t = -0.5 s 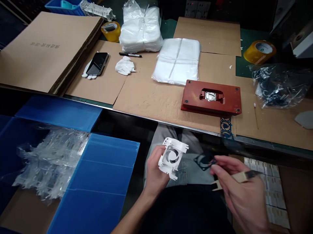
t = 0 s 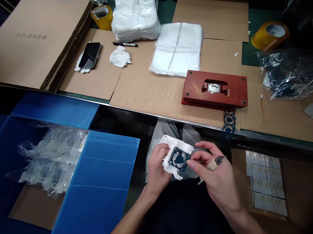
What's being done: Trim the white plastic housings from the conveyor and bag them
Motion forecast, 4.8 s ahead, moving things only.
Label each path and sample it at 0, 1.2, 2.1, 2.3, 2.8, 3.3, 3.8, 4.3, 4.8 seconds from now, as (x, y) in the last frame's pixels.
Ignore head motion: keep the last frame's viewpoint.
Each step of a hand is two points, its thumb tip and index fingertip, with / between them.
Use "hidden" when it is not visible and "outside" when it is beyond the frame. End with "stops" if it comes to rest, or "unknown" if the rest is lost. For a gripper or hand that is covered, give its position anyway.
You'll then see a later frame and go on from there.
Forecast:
white plastic housing: (175, 156) (176, 156) (175, 153) (175, 154) (176, 154) (190, 145) (275, 46) (231, 59) (251, 45)
dark square gasket: (179, 159) (180, 157) (176, 154) (176, 154) (177, 154) (168, 136) hidden hidden hidden
beige-handled trimming tool: (212, 166) (210, 163) (215, 163) (210, 171) (209, 173) (209, 169) outside hidden hidden
left hand: (176, 158)/(176, 158) (176, 159)/(177, 158) (173, 156)/(173, 156) (174, 157)/(175, 157) (176, 157)/(176, 156) (194, 148)/(185, 133) (176, 139)/(175, 132) (168, 140)/(168, 136) (236, 73)/(247, 29)
right hand: (189, 160)/(195, 146) (188, 157)/(193, 144) (195, 154)/(196, 151) (190, 163)/(185, 154) (189, 165)/(184, 151) (220, 137)/(209, 128) outside (233, 71)/(234, 24) (250, 71)/(234, 32)

